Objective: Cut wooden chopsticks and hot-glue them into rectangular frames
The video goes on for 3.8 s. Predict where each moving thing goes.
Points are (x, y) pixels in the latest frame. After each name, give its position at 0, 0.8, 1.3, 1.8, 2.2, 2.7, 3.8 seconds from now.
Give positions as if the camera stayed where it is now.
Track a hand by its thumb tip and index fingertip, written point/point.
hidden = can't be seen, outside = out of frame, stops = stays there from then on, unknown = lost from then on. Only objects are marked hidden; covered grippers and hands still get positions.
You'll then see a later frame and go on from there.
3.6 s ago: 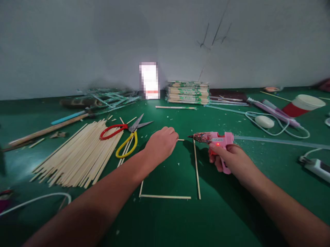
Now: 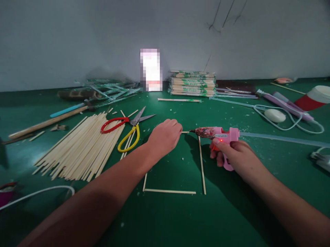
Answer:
pink hot glue gun: (222, 136) (218, 136) (227, 133) (239, 133) (240, 137) stops
right hand: (212, 139)/(212, 156) (208, 140)/(212, 158) (221, 134)/(214, 151) (240, 129)/(241, 152) (241, 135)/(252, 153) (198, 143)/(204, 146) (195, 143)/(196, 147)

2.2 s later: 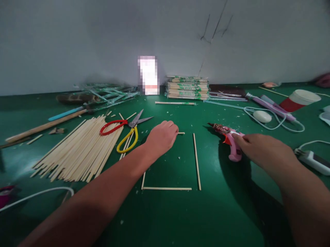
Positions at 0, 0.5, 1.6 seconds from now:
right hand: (231, 134)/(241, 150) (193, 143)/(198, 145) (190, 143)/(192, 147)

